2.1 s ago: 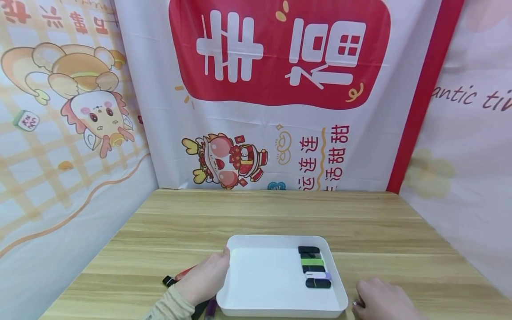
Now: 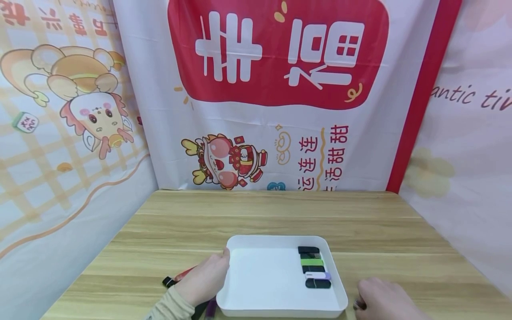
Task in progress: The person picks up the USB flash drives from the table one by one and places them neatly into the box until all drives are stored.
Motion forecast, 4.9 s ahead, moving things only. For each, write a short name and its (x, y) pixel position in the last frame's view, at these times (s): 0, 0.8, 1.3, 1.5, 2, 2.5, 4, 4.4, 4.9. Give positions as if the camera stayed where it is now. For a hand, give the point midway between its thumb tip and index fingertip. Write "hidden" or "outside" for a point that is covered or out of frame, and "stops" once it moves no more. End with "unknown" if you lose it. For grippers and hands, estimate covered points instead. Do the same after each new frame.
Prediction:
gray and black USB drive: hidden (360, 273) (341, 253) (330, 264) (315, 286) (318, 292) (322, 293) stops
right hand: (362, 310) (354, 275) (332, 256) (320, 267) (313, 288) (319, 290) (329, 253) (324, 262) (325, 265)

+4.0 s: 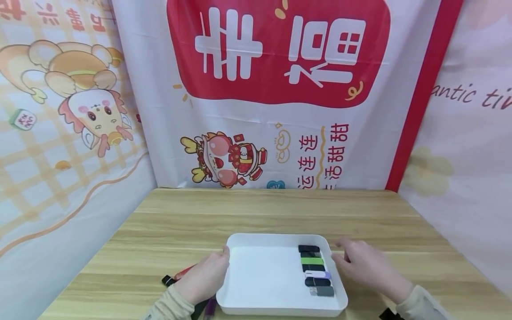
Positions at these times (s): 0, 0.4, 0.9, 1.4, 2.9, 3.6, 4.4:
left hand: (222, 255) (222, 256) (221, 256) (222, 256) (177, 272) (176, 276) (177, 276)
right hand: (329, 251) (323, 260) (325, 263) (326, 268) stops

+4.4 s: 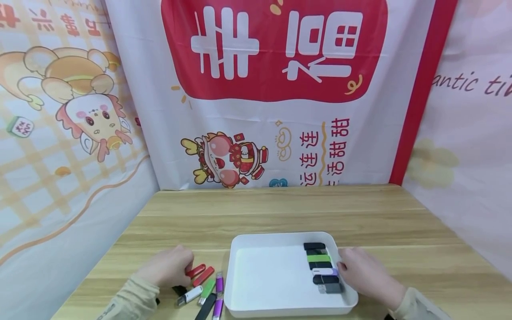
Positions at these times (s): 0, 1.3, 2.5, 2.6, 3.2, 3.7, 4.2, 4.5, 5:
rounded red USB drive: (195, 270) (216, 246) (249, 248) stops
left hand: (183, 279) (202, 253) (236, 248) (236, 248) (237, 249) (241, 247) (242, 246) (240, 241) (212, 244)

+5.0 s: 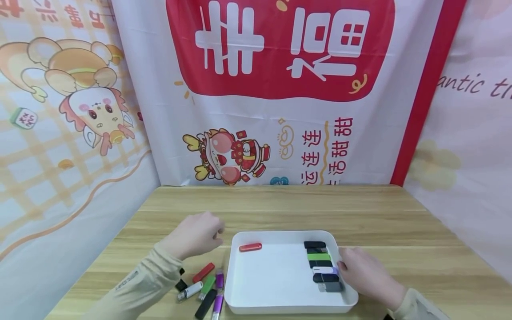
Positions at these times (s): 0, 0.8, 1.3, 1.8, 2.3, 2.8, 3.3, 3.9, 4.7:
left hand: (213, 240) (204, 260) (200, 264) (201, 268) (201, 271) (200, 273) (201, 273) (202, 274) (205, 272)

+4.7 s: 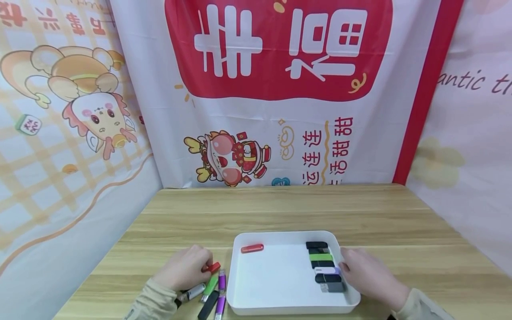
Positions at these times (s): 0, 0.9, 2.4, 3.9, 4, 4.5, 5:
flat red USB drive: (212, 268) (212, 270) (244, 242) (254, 252) (254, 252) (250, 252) (250, 252)
left hand: (207, 273) (207, 276) (237, 246) (246, 246) (246, 246) (231, 236) (205, 256)

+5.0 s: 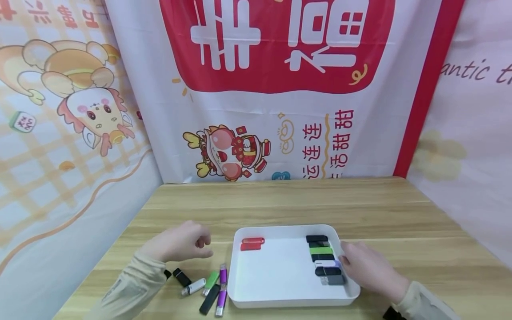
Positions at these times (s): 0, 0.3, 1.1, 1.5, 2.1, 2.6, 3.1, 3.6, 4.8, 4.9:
black USB drive: (182, 278) (182, 278) (182, 278) (184, 279) (185, 278) (188, 275) (190, 275) (190, 272) (192, 267) (191, 266)
left hand: (205, 251) (196, 259) (185, 266) (178, 271) (178, 276) (178, 276) (181, 276) (182, 274) stops

